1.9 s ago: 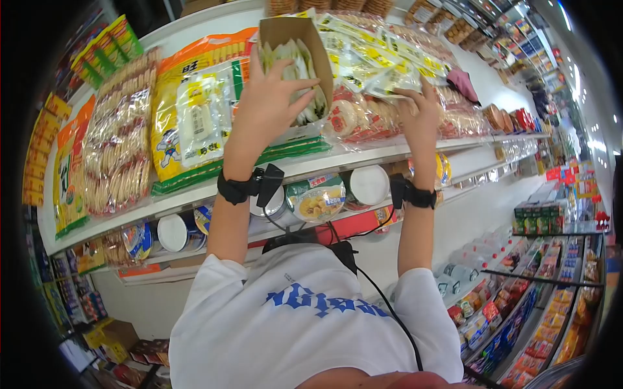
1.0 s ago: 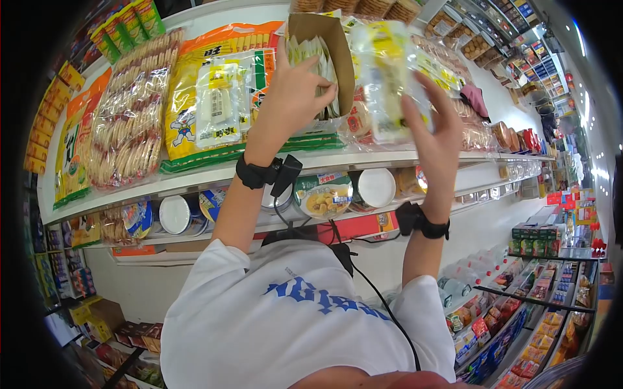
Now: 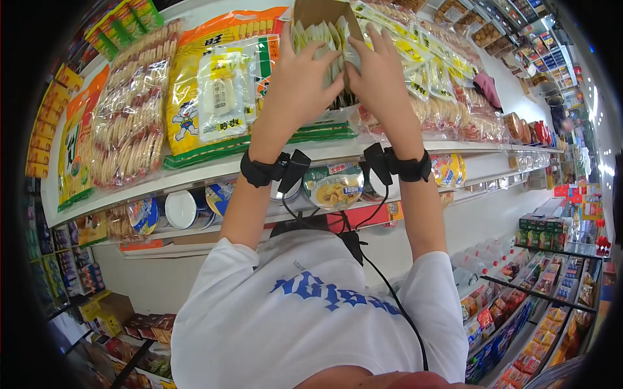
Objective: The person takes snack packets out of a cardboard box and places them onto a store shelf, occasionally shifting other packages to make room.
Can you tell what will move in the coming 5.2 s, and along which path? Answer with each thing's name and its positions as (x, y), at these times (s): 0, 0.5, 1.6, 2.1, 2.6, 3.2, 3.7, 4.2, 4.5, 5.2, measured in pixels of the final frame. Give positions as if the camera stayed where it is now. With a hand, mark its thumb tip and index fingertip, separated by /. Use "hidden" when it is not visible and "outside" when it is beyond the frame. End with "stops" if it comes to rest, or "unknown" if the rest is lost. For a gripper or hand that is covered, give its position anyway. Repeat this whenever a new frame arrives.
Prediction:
open cardboard box of snack packets: (324, 51) (325, 55) (326, 58) (320, 69) (319, 63) (328, 63) (328, 65) (326, 60) stops
yellow and white snack packet: hidden hidden (398, 59) (336, 51) (339, 65) (310, 62) (305, 60) hidden hidden hidden
left hand: (339, 75)/(337, 52) (340, 71)/(344, 48) (304, 71)/(280, 32) (297, 68)/(286, 44) (292, 70)/(274, 42) (285, 91)/(280, 75) (296, 109)/(291, 78) (301, 112)/(289, 78) (302, 112)/(287, 79) (310, 117)/(290, 81)
right hand: (347, 63)/(352, 43) (351, 73)/(370, 35) (396, 66)/(425, 57) (360, 64)/(363, 32) (366, 73)/(365, 44) (313, 58)/(315, 32) (297, 83)/(309, 71) (294, 74)/(305, 72) (301, 88)/(301, 73) (301, 78)/(309, 76)

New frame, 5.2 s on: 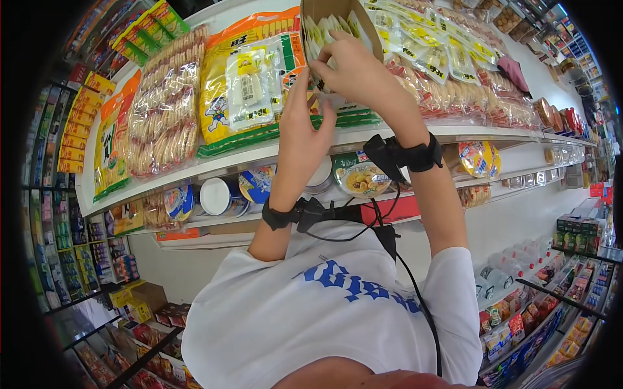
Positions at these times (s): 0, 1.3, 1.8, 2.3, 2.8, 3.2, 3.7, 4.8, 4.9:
yellow and white snack packet: hidden (425, 50) (429, 50) (442, 53) (415, 16) (350, 30) hidden hidden hidden
left hand: (329, 101)/(307, 69) (373, 82)/(367, 64) (380, 100)/(362, 72) (374, 96)/(364, 72) (373, 96)/(360, 73) (372, 95)/(358, 68) (371, 95)/(358, 68) (373, 94)/(359, 60) (371, 94)/(359, 59)
right hand: (318, 66)/(326, 65) (432, 39)/(436, 18) (445, 42)/(445, 34) (462, 50)/(482, 50) (433, 9)/(435, 7) (350, 35)/(364, 32) (353, 48)/(364, 40) (383, 29)/(394, 18) (373, 45)/(382, 30)

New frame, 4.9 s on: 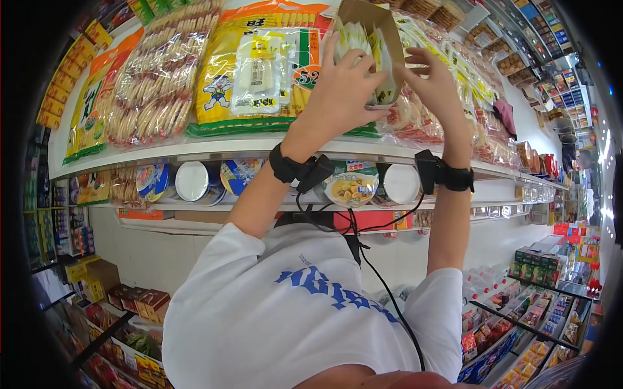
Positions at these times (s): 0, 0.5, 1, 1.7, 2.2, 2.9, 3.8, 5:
open cardboard box of snack packets: (367, 54) (366, 55) (367, 54) (377, 52) (367, 53) (367, 55) (387, 58) (383, 62)
yellow and white snack packet: hidden hidden hidden hidden hidden hidden (462, 94) (462, 141)
left hand: (384, 110)/(383, 75) (385, 110)/(380, 72) (384, 109)/(391, 67) (390, 108)/(398, 60) (385, 106)/(384, 82) (384, 110)/(380, 56) (399, 107)/(402, 58) (440, 158)/(437, 134)
right hand: (398, 65)/(408, 53) (391, 65)/(396, 64) (392, 65)/(394, 63) (385, 58)/(395, 73) (374, 65)/(393, 65) (380, 73)/(395, 77) (455, 112)/(456, 105) (429, 165)/(428, 154)

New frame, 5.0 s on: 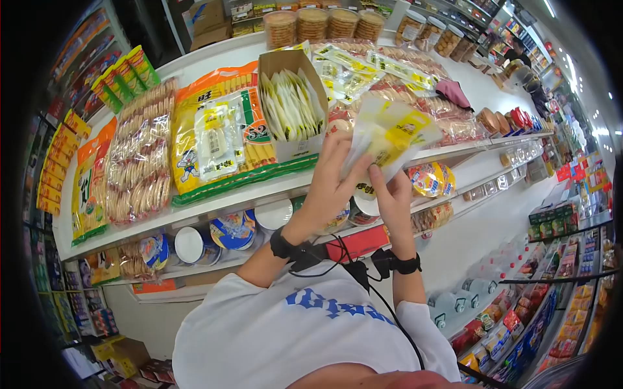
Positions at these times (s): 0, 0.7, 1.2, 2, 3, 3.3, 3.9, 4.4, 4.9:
yellow and white snack packet: (389, 136) (348, 75) (299, 83) hidden hidden hidden hidden hidden hidden
left hand: (369, 160)/(361, 140) (324, 142)/(315, 110) (318, 141)/(308, 120) (318, 139)/(307, 117) (320, 137)/(320, 109) (318, 139)/(316, 116) (319, 140)/(320, 112) (318, 138)/(318, 116) (319, 138)/(320, 110)
right hand: (369, 170)/(368, 160) (347, 87)/(365, 65) (311, 92)/(314, 79) (306, 99)/(310, 88) (302, 66)/(316, 52) (300, 81)/(311, 67) (314, 94)/(321, 83) (315, 91)/(323, 88) (315, 95)/(321, 94)

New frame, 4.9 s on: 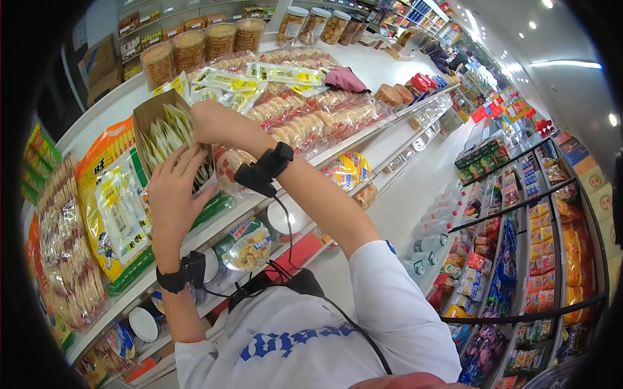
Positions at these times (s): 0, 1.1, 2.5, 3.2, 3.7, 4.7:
right hand: (197, 133)/(203, 130) (184, 119)/(199, 114) (191, 134)/(202, 126) (197, 135)/(201, 116) (172, 111)/(189, 106) (163, 123)/(181, 109)

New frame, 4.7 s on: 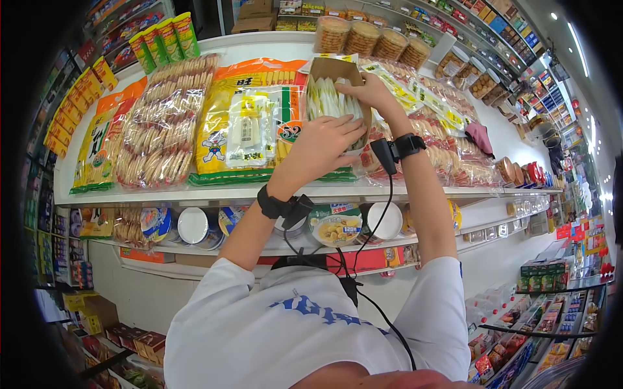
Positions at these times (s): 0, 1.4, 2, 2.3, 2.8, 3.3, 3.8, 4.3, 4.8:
open cardboard box of snack packets: (337, 101) (335, 102) (338, 102) (341, 103) (342, 104) (331, 101) (322, 104) (332, 106) (331, 107)
yellow and white snack packet: hidden (399, 104) (391, 110) (392, 109) (436, 119) (435, 139) (370, 117) (370, 131) (368, 131)
left hand: (355, 158)/(365, 127) (357, 156)/(351, 111) (356, 160)/(365, 121) (358, 156)/(366, 122) (356, 155)/(365, 121) (344, 152)/(356, 116) (338, 153)/(347, 114) (348, 156)/(358, 123) (349, 153)/(349, 126)
right hand: (336, 84)/(349, 83) (440, 111)/(441, 104) (407, 122)/(404, 102) (392, 104)/(408, 100) (438, 122)/(436, 118) (436, 145)/(432, 141) (368, 115)/(370, 115) (361, 120)/(363, 122) (358, 123)/(360, 125)

